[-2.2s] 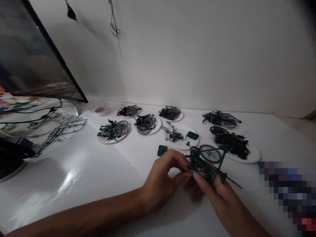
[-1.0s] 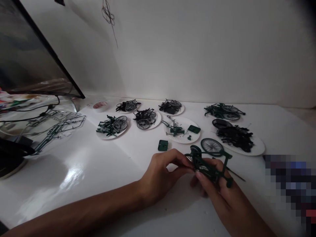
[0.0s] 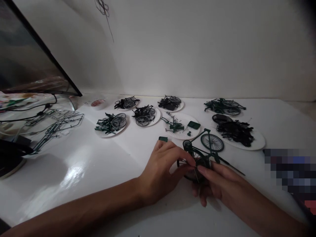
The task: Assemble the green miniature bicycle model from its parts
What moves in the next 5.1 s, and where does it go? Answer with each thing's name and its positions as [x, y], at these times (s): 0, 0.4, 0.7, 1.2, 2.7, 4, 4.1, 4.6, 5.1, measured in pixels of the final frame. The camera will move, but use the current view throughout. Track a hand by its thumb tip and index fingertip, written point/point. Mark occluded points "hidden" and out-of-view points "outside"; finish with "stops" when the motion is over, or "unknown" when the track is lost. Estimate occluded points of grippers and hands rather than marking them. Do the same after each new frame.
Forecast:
green miniature bicycle frame with rear wheel: [197, 157] [199, 157] [207, 147] [211, 145] [203, 158] [202, 157] [201, 157] [197, 159] [196, 159]
left hand: [195, 166]/[193, 164] [195, 167]/[193, 162] [178, 161]/[178, 161] [181, 159]/[182, 161] [193, 167]/[191, 158] [194, 175]/[199, 175] [194, 175]/[198, 175] [196, 170]/[197, 165] [195, 169]/[195, 163]
right hand: [196, 163]/[190, 170] [197, 161]/[192, 168] [205, 153]/[204, 162] [207, 148]/[208, 160] [198, 162]/[194, 161] [196, 161]/[195, 173] [196, 161]/[194, 172] [195, 162]/[189, 168] [195, 161]/[191, 168]

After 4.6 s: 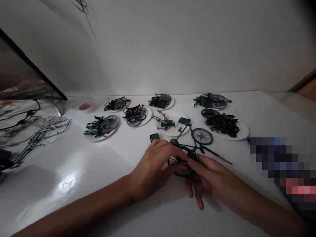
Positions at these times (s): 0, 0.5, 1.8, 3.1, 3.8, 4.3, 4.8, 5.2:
left hand: [186, 164]/[186, 160] [185, 163]/[183, 157] [188, 168]/[187, 164] [182, 164]/[182, 167] [181, 163]/[182, 167] [187, 163]/[182, 164] [184, 164]/[184, 162] [182, 163]/[184, 169]
right hand: [185, 157]/[180, 163] [185, 156]/[182, 163] [185, 157]/[182, 165] [184, 158]/[183, 167] [184, 157]/[185, 172] stops

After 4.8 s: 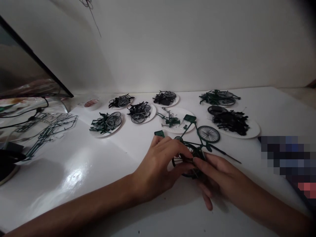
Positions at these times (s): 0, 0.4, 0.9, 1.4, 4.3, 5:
green miniature bicycle frame with rear wheel: [193, 151] [193, 152] [191, 160] [193, 160] [196, 170] [197, 165]
left hand: [191, 162]/[191, 160] [189, 161]/[191, 167] [188, 174]/[196, 185] [175, 148]/[172, 143] [189, 157]/[185, 167] [183, 181]/[181, 163]
right hand: [190, 156]/[193, 171] [191, 158]/[192, 172] [190, 168]/[194, 187] [188, 166]/[185, 168] unknown

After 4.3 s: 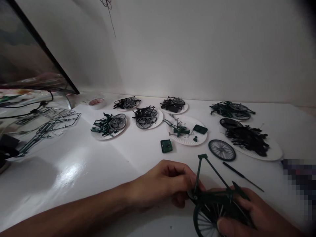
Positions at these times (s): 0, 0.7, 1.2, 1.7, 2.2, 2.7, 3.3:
green miniature bicycle frame with rear wheel: [216, 201] [218, 194] [202, 163] [206, 166] [210, 178] [212, 183] [206, 181]
left hand: [207, 181]/[199, 192] [201, 215]/[196, 188] [195, 176]/[184, 158] [203, 191]/[189, 167] [204, 193]/[193, 171] [188, 159]/[186, 155] [183, 123]/[183, 117]

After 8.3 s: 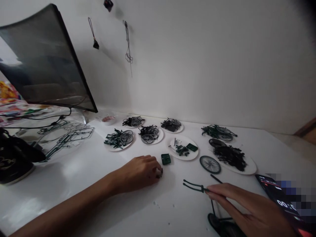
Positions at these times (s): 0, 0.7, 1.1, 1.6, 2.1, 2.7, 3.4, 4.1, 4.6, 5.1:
green miniature front fork: [197, 187] [195, 195] [205, 189] [204, 188] [198, 192] [204, 192] [206, 184] [201, 183] [199, 187] [199, 194]
green miniature front fender: hidden [184, 153] [184, 153] [182, 155] [183, 180] [190, 192] [190, 193] [192, 200] [189, 191] [190, 194]
silver miniature handlebar: [159, 173] [159, 180] stops
left hand: [156, 181]/[161, 174] [160, 173]/[163, 172] [186, 153]/[184, 148] [179, 149]/[183, 151] [181, 173]/[181, 174] [189, 186]/[182, 186] [190, 189]/[183, 190] [191, 194]/[187, 196] [187, 183]/[182, 187] [189, 186]/[185, 191]
right hand: [213, 198]/[207, 191] [207, 198]/[206, 197] [217, 194]/[215, 193] [215, 192]/[218, 195] [212, 193]/[215, 197] [214, 191]/[221, 195] [218, 190]/[224, 190] [212, 186]/[214, 188] [210, 191]/[211, 191] [210, 196]/[210, 197]

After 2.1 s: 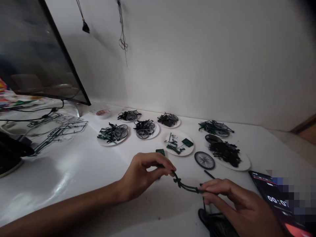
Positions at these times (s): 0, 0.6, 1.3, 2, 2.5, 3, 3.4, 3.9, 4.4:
green miniature front fork: [191, 188] [196, 189] [199, 181] [194, 179] [192, 183] [192, 190] [184, 207] [182, 205] [184, 204]
green miniature front fender: [176, 177] [183, 189] [182, 189] [184, 196] [181, 187] [182, 191] [186, 202] stops
left hand: [174, 170]/[173, 171] [181, 184]/[174, 183] [182, 186]/[176, 186] [183, 190]/[179, 192] [179, 179]/[175, 183] [181, 183]/[177, 187] [185, 194]/[185, 205] [186, 193]/[182, 206] [184, 192]/[181, 205]
right hand: [204, 190]/[207, 194] [207, 189]/[214, 193] [211, 187]/[217, 187] [205, 183]/[207, 185] [203, 188]/[203, 188] [202, 193]/[202, 194] [199, 205]/[199, 209] [198, 209]/[198, 212] [195, 205]/[197, 204]

